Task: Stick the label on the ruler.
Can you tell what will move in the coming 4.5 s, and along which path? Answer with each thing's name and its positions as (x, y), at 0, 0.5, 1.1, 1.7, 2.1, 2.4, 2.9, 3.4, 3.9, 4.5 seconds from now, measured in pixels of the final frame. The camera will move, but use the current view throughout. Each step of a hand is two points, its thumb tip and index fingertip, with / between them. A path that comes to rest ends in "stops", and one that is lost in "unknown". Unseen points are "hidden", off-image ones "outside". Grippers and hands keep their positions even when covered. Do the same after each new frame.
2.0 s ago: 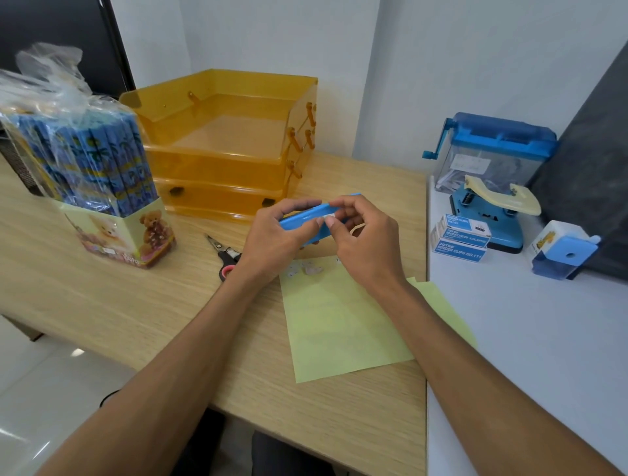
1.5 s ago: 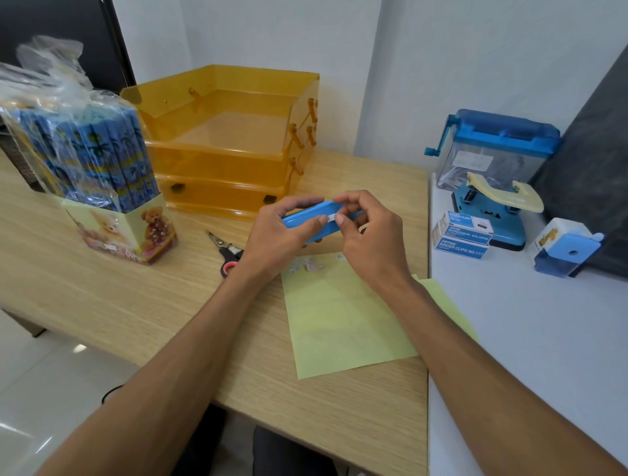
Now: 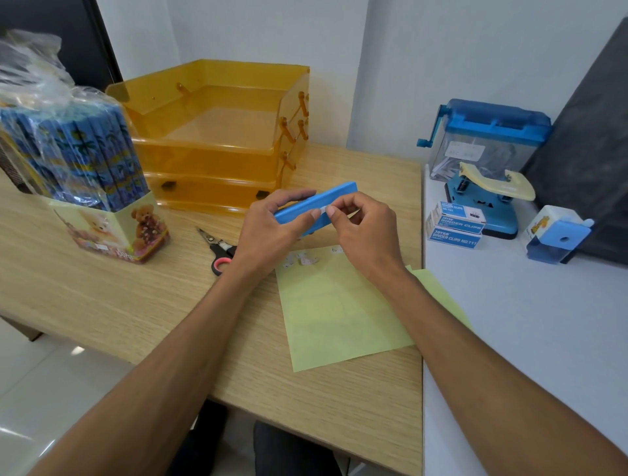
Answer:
blue plastic case with clear lid: (315, 206) (314, 206) (314, 204) (319, 205) (319, 205) (318, 205) (320, 205) (318, 205) (320, 207) (268, 207)
left hand: (318, 210)/(315, 191) (315, 211)/(313, 191) (314, 210)/(311, 190) (318, 210)/(316, 190) (318, 210)/(317, 190) (317, 201)/(315, 190) (320, 206)/(315, 191) (318, 208)/(314, 193) (309, 204)/(305, 186) (251, 182)/(249, 194)
right hand: (330, 206)/(330, 211) (328, 206)/(330, 211) (332, 195)/(340, 196) (326, 200)/(350, 179) (327, 201)/(350, 181) (333, 194)/(351, 179) (337, 194)/(353, 178) (332, 198)/(351, 180) (339, 194)/(353, 179) (274, 227)/(294, 203)

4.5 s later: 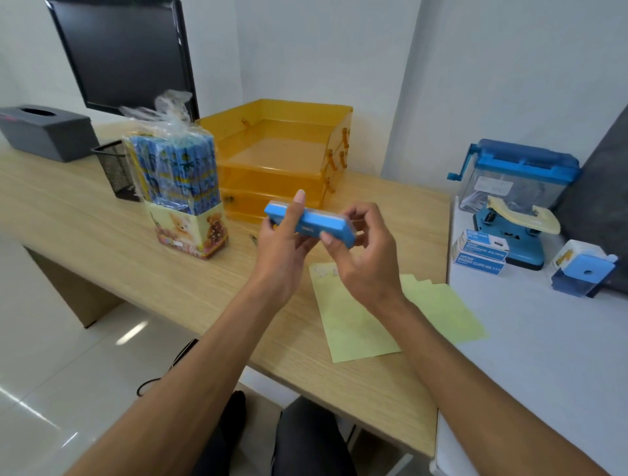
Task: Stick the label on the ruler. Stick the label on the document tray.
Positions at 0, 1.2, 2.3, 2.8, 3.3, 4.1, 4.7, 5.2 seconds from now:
blue plastic case with clear lid: (309, 223) (226, 275) (210, 278) stops
left hand: (305, 199)/(298, 209) (227, 252)/(221, 257) (265, 237)/(263, 221) (345, 264)/(355, 242) (341, 263)/(367, 240) (319, 262)/(351, 248) (318, 261)/(345, 241) (317, 263)/(338, 231)
right hand: (320, 235)/(338, 218) (191, 322)/(218, 237) (272, 251)/(268, 236) (376, 260)/(355, 251) (398, 258)/(380, 246) (405, 254)/(379, 246) (388, 262)/(358, 261) (356, 247)/(348, 246)

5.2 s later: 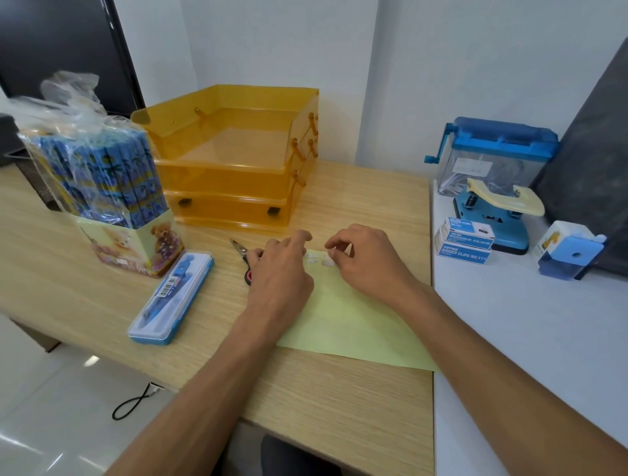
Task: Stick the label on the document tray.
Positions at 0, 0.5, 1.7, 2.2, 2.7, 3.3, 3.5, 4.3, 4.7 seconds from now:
yellow backing sheet: (357, 313) (361, 312) (372, 309) (371, 308) (370, 308) (375, 308) (379, 315) (376, 314) (382, 313)
left hand: (288, 270)/(310, 231) (291, 268)/(311, 248) (297, 271)/(327, 254) (297, 269)/(326, 253) (302, 266)/(328, 254) (305, 265)/(331, 248) (311, 271)/(341, 253) (321, 266)/(333, 248) (355, 276)/(342, 255)
right hand: (331, 248)/(322, 247) (318, 259)/(317, 260) (344, 258)/(337, 258) (355, 258)/(348, 260) (349, 260)/(351, 261) (362, 256)/(353, 262) (362, 261)/(362, 263) (351, 263)/(354, 266) (359, 252)/(366, 257)

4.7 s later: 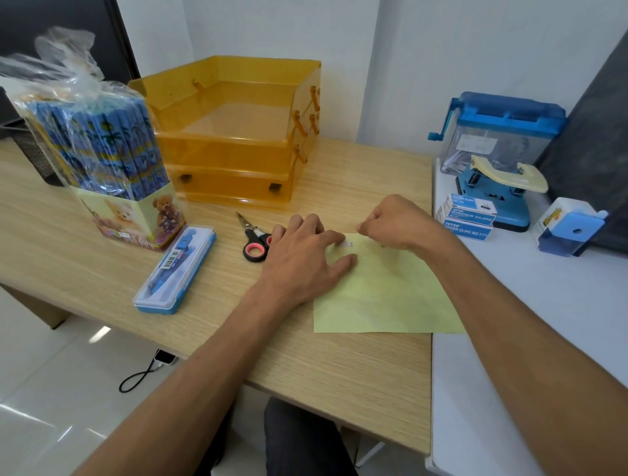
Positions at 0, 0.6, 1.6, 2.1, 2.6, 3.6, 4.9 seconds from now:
small white label: (349, 243) hidden (336, 248) hidden hidden (332, 224) (301, 74)
left hand: (357, 251)/(344, 231) (355, 251)/(330, 240) (357, 252)/(334, 235) (353, 250)/(332, 237) (356, 249)/(341, 232) (325, 214)/(325, 223) (309, 136)/(318, 139)
right hand: (361, 227)/(368, 233) (341, 243)/(349, 241) (333, 245)/(345, 249) (342, 240)/(347, 240) (345, 243)/(343, 247) (339, 216)/(339, 223) (322, 137)/(313, 135)

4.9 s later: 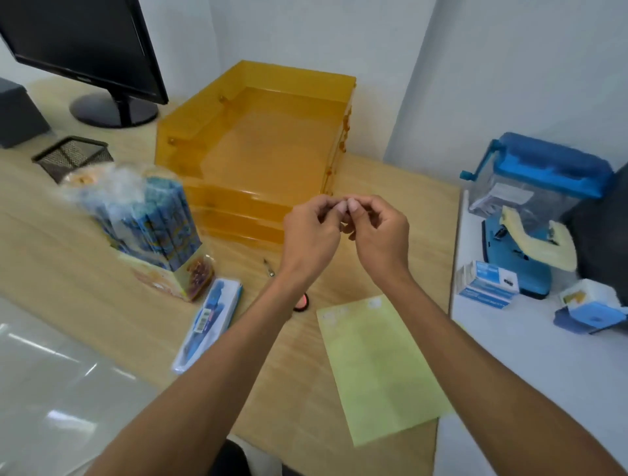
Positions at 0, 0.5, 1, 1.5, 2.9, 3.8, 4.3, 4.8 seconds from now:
small white label: (346, 200) (351, 139) (396, 103) (395, 78) (382, 166) (366, 144) (438, 143) (411, 170)
orange tiered document tray: (260, 155) (260, 155) (260, 145) (273, 143) (317, 127) (318, 121) (337, 114) (328, 121)
left hand: (341, 202)/(349, 203) (334, 134)/(317, 132) (325, 164)/(327, 154) (313, 172)/(324, 163) (267, 148)/(290, 156) (313, 152)/(340, 153) (426, 173)/(404, 166) (389, 193)/(385, 177)
right hand: (353, 200)/(345, 198) (359, 136)/(349, 145) (396, 100)/(388, 106) (395, 75)/(387, 76) (382, 160)/(376, 173) (371, 134)/(367, 151) (436, 143)/(431, 140) (413, 165)/(402, 168)

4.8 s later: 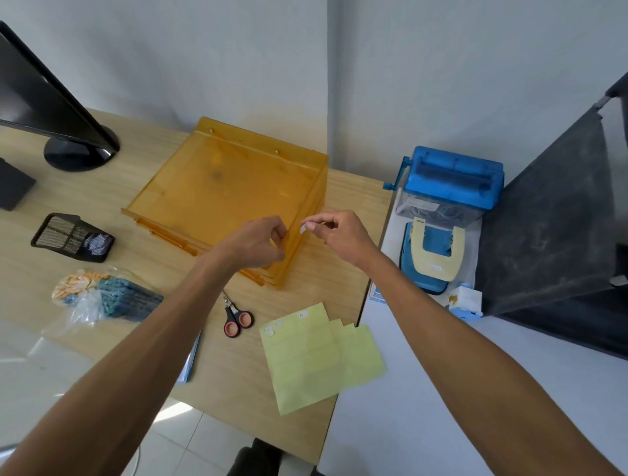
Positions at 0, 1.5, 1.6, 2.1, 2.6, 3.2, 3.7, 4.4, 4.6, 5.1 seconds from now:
left hand: (288, 252)/(289, 234) (306, 235)/(294, 213) (306, 230)/(295, 216) (302, 217)/(298, 221) (296, 219)/(297, 226) (298, 220)/(298, 221) (299, 220)/(298, 226) (290, 227)/(290, 230) stops
right hand: (307, 224)/(301, 224) (303, 220)/(304, 222) (302, 219)/(304, 221) (304, 218)/(304, 220) (307, 214)/(307, 215) (307, 232)/(299, 219) (306, 221)/(320, 199) (300, 216)/(304, 212) stops

